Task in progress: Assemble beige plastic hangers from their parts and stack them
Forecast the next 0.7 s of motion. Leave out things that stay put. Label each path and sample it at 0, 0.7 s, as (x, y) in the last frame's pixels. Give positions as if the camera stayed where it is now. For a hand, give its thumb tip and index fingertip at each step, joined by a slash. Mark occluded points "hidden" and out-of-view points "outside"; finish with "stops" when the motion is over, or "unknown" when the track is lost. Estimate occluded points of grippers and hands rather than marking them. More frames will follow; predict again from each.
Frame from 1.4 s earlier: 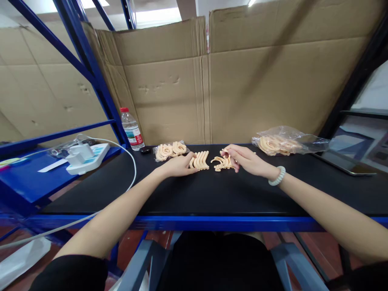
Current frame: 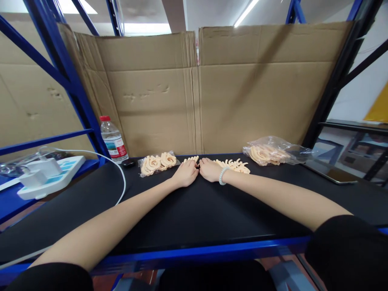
right hand: (200, 170)/(200, 168) (211, 177)/(212, 167)

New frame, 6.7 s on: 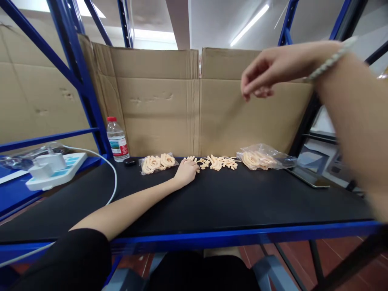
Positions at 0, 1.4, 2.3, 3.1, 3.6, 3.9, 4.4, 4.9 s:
beige plastic hanger arm: hidden (191, 173) (188, 177) (188, 181) (188, 180) (186, 179) (187, 178) (184, 176)
beige plastic hanger hook: hidden (217, 149) (214, 174) (212, 177) (214, 177) (213, 176) (202, 172) (202, 168)
left hand: (195, 171)/(199, 172) (197, 179)/(192, 172) (205, 187)/(198, 182) (207, 190)/(199, 187) (209, 191)/(197, 188) (206, 188)/(196, 186) (206, 188)/(198, 186) (204, 183)/(201, 180)

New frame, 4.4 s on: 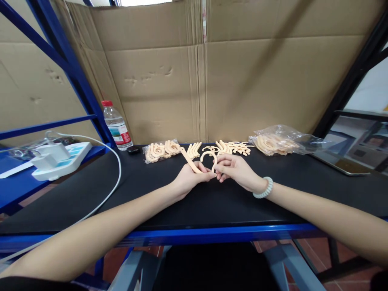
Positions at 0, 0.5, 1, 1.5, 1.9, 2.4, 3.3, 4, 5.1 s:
beige plastic hanger hook: (211, 158) (210, 154) (209, 154) (211, 154) (213, 154) (213, 154) (212, 159) (213, 155) (216, 149)
beige plastic hanger arm: hidden (224, 147) (230, 137) (226, 153) (216, 146) (227, 152) (228, 153) (232, 153) (233, 165)
left hand: (216, 175)/(206, 174) (214, 170)/(210, 167) (212, 168)/(208, 164) (214, 170)/(211, 165) (215, 172)/(213, 167) (215, 173)/(215, 169) (215, 177)/(215, 173) (216, 173)/(214, 169) (200, 161)/(196, 159)
right hand: (215, 165)/(215, 163) (223, 153)/(220, 149) (229, 140)/(226, 139) (223, 159)/(220, 159) (224, 160)/(220, 158) (220, 168)/(218, 164) (219, 173)/(214, 173) (216, 171)/(216, 168) (237, 166)/(237, 163)

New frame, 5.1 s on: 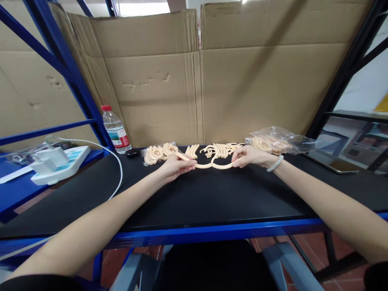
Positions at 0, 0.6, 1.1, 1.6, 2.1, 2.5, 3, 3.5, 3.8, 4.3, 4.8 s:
beige plastic hanger arm: (194, 165) (197, 172) stops
beige plastic hanger hook: (213, 151) (211, 163) stops
beige plastic hanger arm: hidden hidden hidden hidden hidden hidden hidden hidden (194, 149) (196, 149) (198, 142)
beige plastic hanger hook: hidden hidden hidden hidden hidden hidden hidden hidden (206, 151) (208, 150) (212, 144)
left hand: (197, 163)/(193, 161) (195, 172)/(195, 173) (194, 170)/(195, 170) (187, 156)/(188, 155) (184, 170)/(187, 169) (183, 168)/(188, 164) (182, 157)/(186, 155) (191, 154)/(197, 152) (196, 159)/(197, 155) (196, 151)/(200, 153) (203, 144)/(203, 146)
right hand: (233, 167)/(233, 164) (233, 170)/(234, 169) (234, 170)/(234, 168) (238, 161)/(238, 162) (243, 169)/(241, 168) (242, 166)/(240, 165) (235, 152)/(234, 155) (213, 155)/(211, 152) (207, 156)/(209, 155) (209, 154)/(209, 153) (216, 138)/(216, 139)

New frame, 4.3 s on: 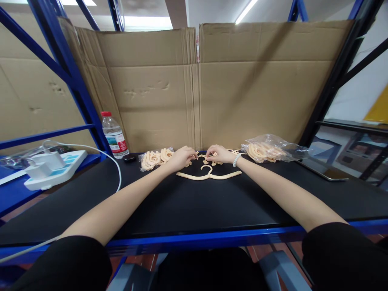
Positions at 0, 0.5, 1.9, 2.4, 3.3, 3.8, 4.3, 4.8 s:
beige plastic hanger arm: (194, 155) (196, 149) (189, 165) (188, 166) (188, 166) (186, 162) (178, 155) (174, 154)
beige plastic hanger hook: (205, 157) (209, 150) (215, 153) (214, 158) (216, 157) (209, 153) (195, 146) (191, 145)
left hand: (194, 157)/(197, 159) (200, 151)/(200, 153) (207, 173)/(202, 168) (208, 175)/(204, 170) (210, 173)/(205, 171) (209, 172)/(204, 170) (201, 161)/(198, 157) (197, 159)/(195, 156)
right hand: (206, 160)/(207, 159) (213, 145)/(213, 146) (212, 166)/(213, 165) (211, 171)/(211, 170) (208, 171)/(212, 171) (212, 159)/(212, 163) (220, 149)/(221, 152) (215, 159)/(216, 156)

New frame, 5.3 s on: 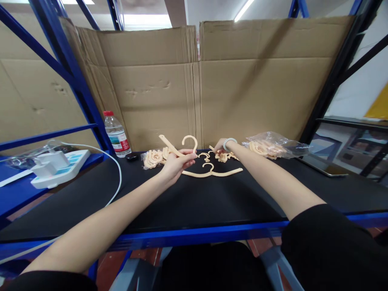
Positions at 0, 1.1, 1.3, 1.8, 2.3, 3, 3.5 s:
beige plastic hanger arm: (175, 150) (181, 154) (185, 158) (189, 161) (190, 162) (189, 162) (193, 162)
beige plastic hanger hook: (192, 141) (199, 144) (204, 152) (208, 158) (209, 158) (210, 152) (212, 149)
beige plastic hanger arm: (214, 150) (220, 136) (226, 148) (224, 154) (224, 155) (225, 151) (231, 159)
left hand: (198, 155)/(195, 152) (202, 161)/(199, 158) (207, 167)/(204, 164) (209, 174)/(207, 170) (211, 176)/(208, 171) (212, 169)/(208, 168) (199, 160)/(198, 160)
right hand: (215, 154)/(217, 153) (213, 144)/(215, 144) (220, 153)/(219, 156) (216, 170)/(215, 164) (215, 173)/(215, 167) (213, 168)/(216, 164) (235, 159)/(234, 157)

